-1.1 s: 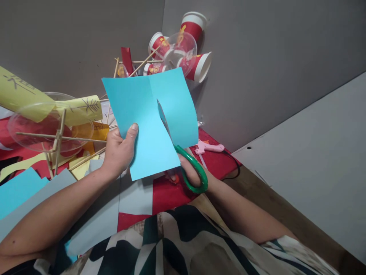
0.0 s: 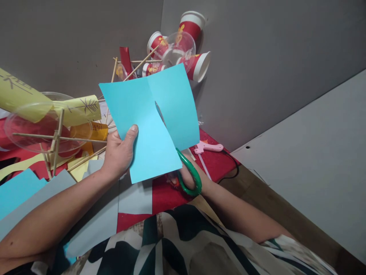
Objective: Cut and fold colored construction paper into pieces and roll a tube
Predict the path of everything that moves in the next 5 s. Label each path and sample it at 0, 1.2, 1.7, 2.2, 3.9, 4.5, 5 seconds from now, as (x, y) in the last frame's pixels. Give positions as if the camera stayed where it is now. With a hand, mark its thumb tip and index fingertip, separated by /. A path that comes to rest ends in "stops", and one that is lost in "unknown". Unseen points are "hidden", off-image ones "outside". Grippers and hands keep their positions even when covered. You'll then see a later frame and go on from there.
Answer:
green-handled scissors: (178, 155) hidden (184, 146) hidden (186, 140) (205, 146) (198, 147)
blue paper rectangles: (150, 125) (159, 131) (163, 138) (164, 138) (142, 138) (174, 151) (173, 157)
left hand: (142, 126)/(140, 136) (146, 130)/(145, 136) (150, 136)/(150, 145) (153, 135)/(152, 144) (139, 126)/(138, 129) (171, 139)/(167, 141) (176, 155)/(173, 150)

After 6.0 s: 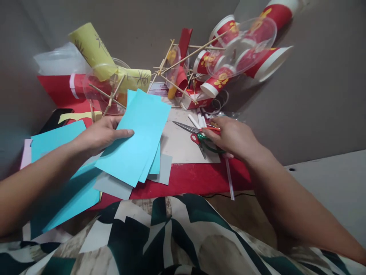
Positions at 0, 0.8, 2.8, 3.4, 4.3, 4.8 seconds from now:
green-handled scissors: (201, 137) hidden hidden (204, 146) stops
blue paper rectangles: (137, 137) (194, 133) (190, 150) (175, 163) (193, 141) (170, 151)
gray paper rectangles: (114, 186) (114, 186) (121, 155) (127, 154) (171, 114) (146, 117)
gray paper pieces: (162, 170) (162, 170) (162, 170) (159, 157) (154, 141) (154, 127)
right hand: (199, 131)/(203, 129) (200, 125)/(201, 122) (196, 142)/(197, 137) (176, 151)/(175, 147) (196, 138)/(200, 134) (176, 137)/(174, 132)

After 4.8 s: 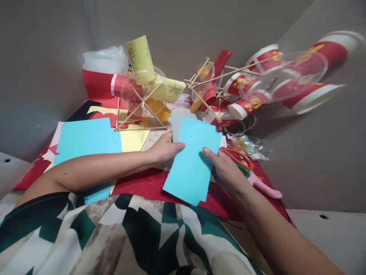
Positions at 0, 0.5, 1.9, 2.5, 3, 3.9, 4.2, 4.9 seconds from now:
blue paper rectangles: (193, 160) (200, 142) (185, 140) stops
large notched blue sheet: (89, 149) (89, 149) (92, 161) (87, 115) (76, 87) (85, 135) stops
stack of yellow sheets: hidden hidden (91, 181) (91, 181) (91, 181) (91, 181) (84, 179) (76, 188)
left hand: (187, 146)/(189, 141) (131, 135)/(132, 137) (77, 153)/(65, 142) (24, 141)/(35, 140) (24, 169)/(25, 165) (53, 168)/(50, 162) (50, 162)/(45, 157) (20, 160)/(31, 163)
right hand: (201, 148)/(198, 143) (201, 139)/(205, 134) (126, 147)/(129, 145) (112, 126)/(114, 128) (103, 101)/(101, 101) (102, 178)/(97, 162) (106, 192)/(90, 169) (95, 172)/(97, 169)

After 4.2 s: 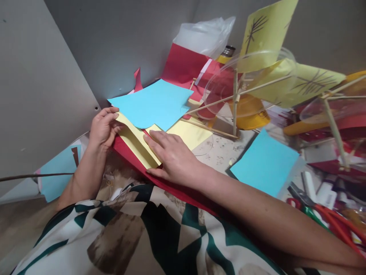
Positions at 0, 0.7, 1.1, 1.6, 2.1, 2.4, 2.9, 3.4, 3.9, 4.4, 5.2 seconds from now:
large notched blue sheet: (153, 105) (153, 105) (153, 105) (156, 100) (157, 97) (158, 97) (158, 93) (159, 92) (160, 97) (165, 95) (163, 100)
pink sheet with cutouts: (136, 95) (136, 95) (136, 95) (136, 103) (137, 111) (137, 115) (140, 114) (141, 113) (135, 100) (128, 86) (133, 88)
notched yellow sheet: (189, 134) (189, 134) (189, 134) (168, 121) (168, 116) (174, 127) (177, 122) (179, 121) (162, 125) (169, 111) hidden
red paper sheet: (146, 134) (146, 134) (146, 134) (159, 127) (161, 124) (158, 141) (158, 141) (158, 141) (152, 119) (155, 114) (140, 106)
stack of yellow sheets: (137, 144) (138, 149) (138, 149) (138, 149) (138, 149) (138, 149) (138, 149) (138, 149) (138, 149) (138, 149) (151, 137)
left hand: (119, 117)/(117, 111) (103, 106)/(107, 112) (136, 137)/(136, 136) (132, 120)/(134, 113) (126, 95)/(128, 105) (126, 103)/(130, 111) (130, 114)/(132, 116) (131, 114)/(132, 119) (142, 99)/(146, 105) (126, 123)/(120, 120) (151, 108)/(147, 95)
right hand: (150, 164)/(145, 138) (154, 143)/(152, 141) (163, 147)/(157, 139) (172, 125)/(170, 132) (175, 119)/(176, 123) (178, 118)/(178, 121) (184, 112)/(184, 115) (188, 110)/(187, 113) (161, 138)/(164, 114) (177, 120)/(173, 117) (159, 141)/(168, 112)

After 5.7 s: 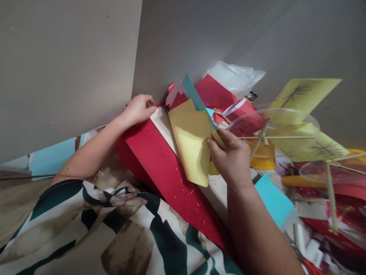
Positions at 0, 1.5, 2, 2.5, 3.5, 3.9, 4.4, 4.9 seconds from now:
large notched blue sheet: (197, 99) (199, 109) (199, 108) (198, 108) (204, 103) (202, 97) (202, 109) (201, 113)
pink sheet with cutouts: (176, 92) (177, 123) (184, 108) (183, 118) (190, 106) (190, 101) (184, 117) (176, 121)
notched yellow sheet: hidden (200, 139) (201, 136) (202, 137) (208, 144) (221, 144) (215, 143) (215, 149)
red paper sheet: (178, 101) (191, 152) stops
stack of yellow sheets: (192, 143) (159, 160) stops
small orange paper scrap: hidden (161, 132) (161, 132) (161, 132) (187, 118) (188, 119) (168, 129) (168, 129)
left hand: (156, 109)/(157, 109) (163, 120)/(159, 124) (187, 114)/(189, 115) (175, 131)/(177, 119) (185, 112)/(188, 111) (189, 109)/(188, 114) (179, 107)/(178, 94) (170, 103)/(165, 101)
right hand: (207, 139)/(207, 127) (208, 136)/(203, 130) (193, 146)/(204, 125) (209, 141)/(211, 125) (178, 153)/(171, 139) (189, 145)/(184, 130) (181, 146)/(181, 140) (179, 148)/(181, 138)

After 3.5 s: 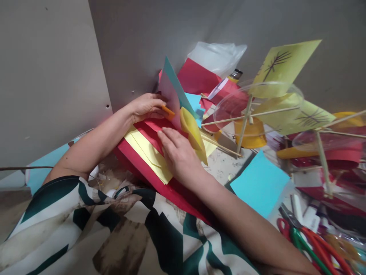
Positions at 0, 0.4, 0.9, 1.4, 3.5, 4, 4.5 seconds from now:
large notched blue sheet: (180, 93) (180, 87) (182, 99) (180, 103) (195, 85) stops
pink sheet with cutouts: (169, 98) (169, 93) (167, 110) (159, 115) (180, 116) (175, 116) (167, 126)
notched yellow sheet: (193, 134) (207, 131) (201, 131) (203, 137) (224, 140) stops
small orange paper scrap: (168, 111) (168, 112) (150, 126) (150, 126) hidden hidden hidden
left hand: (166, 105)/(170, 103) (169, 101)/(171, 107) (160, 100)/(158, 88) (149, 98)/(143, 97) (151, 152)/(141, 137) (131, 113)/(113, 94) unknown
right hand: (165, 147)/(156, 134) (175, 137)/(169, 123) (168, 140)/(168, 134) (168, 142)/(169, 132) (177, 147)/(175, 135) (193, 129)/(184, 131) (179, 137)/(179, 135)

